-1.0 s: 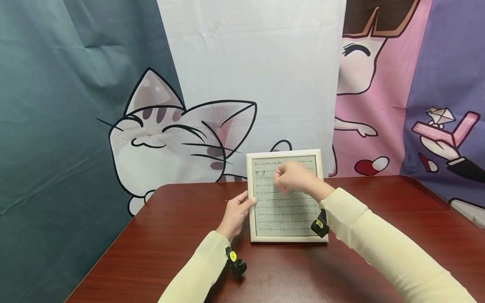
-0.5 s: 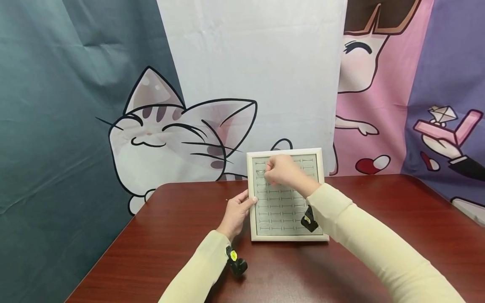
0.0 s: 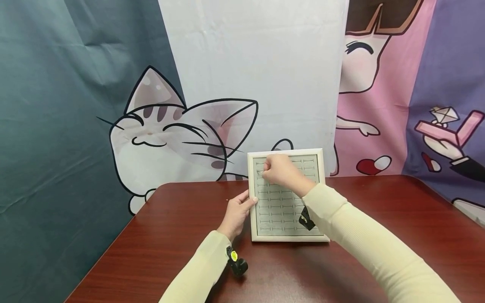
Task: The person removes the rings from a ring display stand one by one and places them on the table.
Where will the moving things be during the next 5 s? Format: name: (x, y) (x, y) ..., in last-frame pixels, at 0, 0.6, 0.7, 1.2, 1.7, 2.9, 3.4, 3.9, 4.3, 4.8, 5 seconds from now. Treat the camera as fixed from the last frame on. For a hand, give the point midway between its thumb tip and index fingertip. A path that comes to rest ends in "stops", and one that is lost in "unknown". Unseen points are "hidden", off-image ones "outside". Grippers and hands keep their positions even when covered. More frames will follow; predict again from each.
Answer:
silver ring: (261, 173) hidden hidden hidden hidden (265, 173) (272, 173) (288, 177) (299, 184) (313, 192) (318, 195)
right hand: (267, 175) (264, 175) (264, 175) (264, 175) (265, 177) (270, 176) (278, 178) (292, 181) (304, 190) (319, 198) (323, 201)

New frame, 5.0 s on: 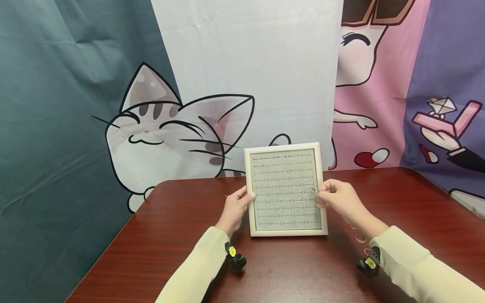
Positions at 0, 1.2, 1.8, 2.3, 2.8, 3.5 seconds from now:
silver ring: (315, 190) (358, 214) (372, 228) (377, 240) (379, 245) (380, 251)
right hand: (321, 196) (362, 222) (376, 235) (385, 249) (387, 254) (387, 257)

